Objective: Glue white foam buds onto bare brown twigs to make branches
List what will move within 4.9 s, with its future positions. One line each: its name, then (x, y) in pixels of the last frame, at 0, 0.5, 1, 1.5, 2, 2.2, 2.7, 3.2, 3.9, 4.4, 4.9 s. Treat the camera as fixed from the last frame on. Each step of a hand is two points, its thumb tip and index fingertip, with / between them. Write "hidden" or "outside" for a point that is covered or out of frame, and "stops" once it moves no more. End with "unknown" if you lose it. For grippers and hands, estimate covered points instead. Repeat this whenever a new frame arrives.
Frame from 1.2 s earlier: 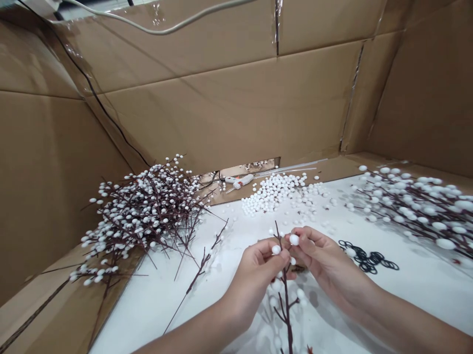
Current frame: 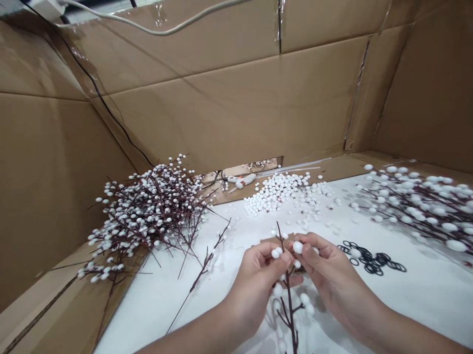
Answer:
brown twig with white buds: (289, 294) (287, 296) (290, 294) (289, 296) (295, 309) (301, 316) (299, 318) (297, 317) stops
white foam bud: (298, 247) (297, 250) (296, 244) (286, 247) (297, 264) (303, 274) (303, 278) (303, 286) (304, 290) (306, 295) (303, 293)
white foam bud: hidden hidden hidden hidden (304, 233) (305, 234) (296, 236) (297, 241) (297, 246) stops
left hand: (297, 252)/(300, 255) (301, 254)/(302, 256) (298, 250)/(298, 254) (282, 239)/(278, 240) (293, 250)/(286, 248) (301, 258)/(291, 256) (301, 258)/(293, 260) (304, 259)/(296, 267) (307, 261)/(299, 270) stops
right hand: (301, 242)/(296, 245) (299, 245)/(299, 251) (299, 236)/(296, 240) (297, 232)/(288, 235) (304, 222)/(303, 226) (306, 219)/(303, 228) (296, 236)/(288, 228) (299, 239)/(286, 240) (299, 245)/(289, 246) (300, 251)/(287, 249) (297, 242)/(283, 246)

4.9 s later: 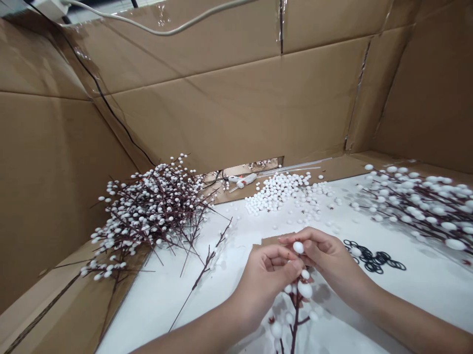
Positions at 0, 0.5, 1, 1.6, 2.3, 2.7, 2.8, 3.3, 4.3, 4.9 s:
white foam bud: (305, 290) (303, 288) (303, 290) (305, 279) (299, 283) (301, 288) (301, 288) (294, 288) (291, 290) (291, 284)
white foam bud: (299, 247) (296, 248) (299, 251) (299, 244) (298, 248) (299, 251) (299, 250) (294, 254) (294, 259) (292, 252)
left hand: (309, 260)/(300, 269) (307, 258)/(299, 270) (310, 262)/(301, 273) (306, 262)/(301, 264) (304, 264)/(299, 262) (306, 271)/(303, 264) (306, 264)/(303, 265) (307, 280)/(298, 265) (296, 295)/(294, 269) (296, 287)/(294, 260)
right hand: (299, 241)/(285, 245) (296, 241)/(291, 249) (300, 243)/(292, 253) (297, 238)/(287, 244) (297, 241)/(287, 246) (298, 246)/(291, 251) (299, 246)/(291, 250) (292, 249)/(289, 257) (294, 250)/(288, 262) (297, 239)/(283, 245)

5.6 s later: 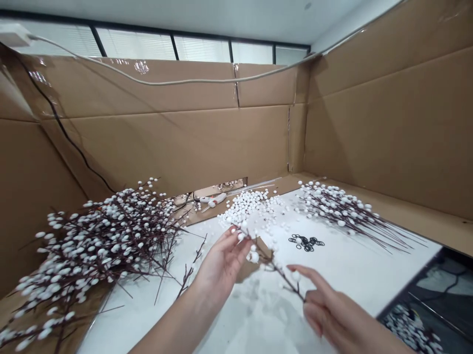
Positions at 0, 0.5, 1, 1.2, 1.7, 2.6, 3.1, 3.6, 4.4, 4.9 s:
brown twig with white buds: (275, 267) (328, 192) hidden hidden hidden hidden hidden hidden hidden hidden
left hand: (236, 234)/(235, 228) (256, 251)/(257, 234) (271, 258)/(266, 272) (282, 265)/(267, 293) (299, 298)/(295, 335) (366, 254)/(358, 248) (367, 235)/(373, 238) (367, 232)/(370, 236) (367, 225)/(375, 227) (363, 221)/(373, 225)
right hand: (303, 292)/(287, 267) (368, 211)/(355, 199) (360, 194)/(356, 190) (385, 191)/(378, 187) (420, 241)/(411, 236) (372, 222)/(372, 216) (368, 223)/(365, 229) (373, 218)/(373, 230) (389, 221)/(383, 226) (390, 217)/(379, 220)

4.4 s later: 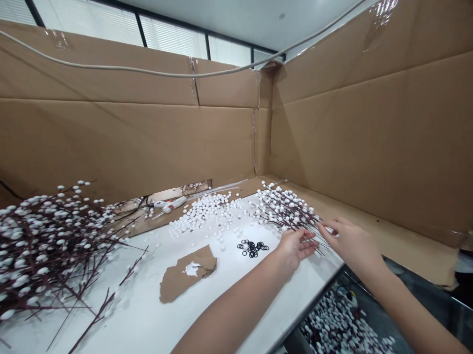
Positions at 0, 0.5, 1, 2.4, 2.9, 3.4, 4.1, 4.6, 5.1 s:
left hand: (304, 230)/(309, 232) (301, 226)/(306, 230) (302, 219)/(307, 227) (295, 230)/(304, 235) (295, 228)/(303, 233) (293, 231)/(302, 235) (294, 226)/(300, 229) stops
right hand: (318, 226)/(316, 230) (318, 223)/(313, 225) (309, 237)/(300, 235) (315, 239)/(314, 244) (318, 250)/(317, 248) (323, 243)/(322, 244) (325, 244)/(321, 246) (326, 243)/(314, 235) (326, 246)/(320, 239)

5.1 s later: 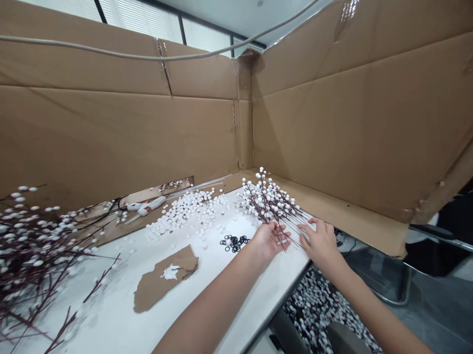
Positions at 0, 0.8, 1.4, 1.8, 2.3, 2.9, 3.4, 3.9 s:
left hand: (274, 218)/(282, 221) (275, 218)/(281, 221) (275, 218)/(281, 221) (275, 219)/(281, 221) (280, 218)/(285, 221) (284, 217)/(283, 245) (210, 313)/(223, 316) outside
right hand: (304, 233)/(299, 227) (303, 236)/(296, 228) (301, 236)/(293, 228) (303, 236)/(295, 229) (311, 227)/(307, 223) (312, 236)/(304, 226) (252, 233)/(243, 227) (257, 222)/(252, 219)

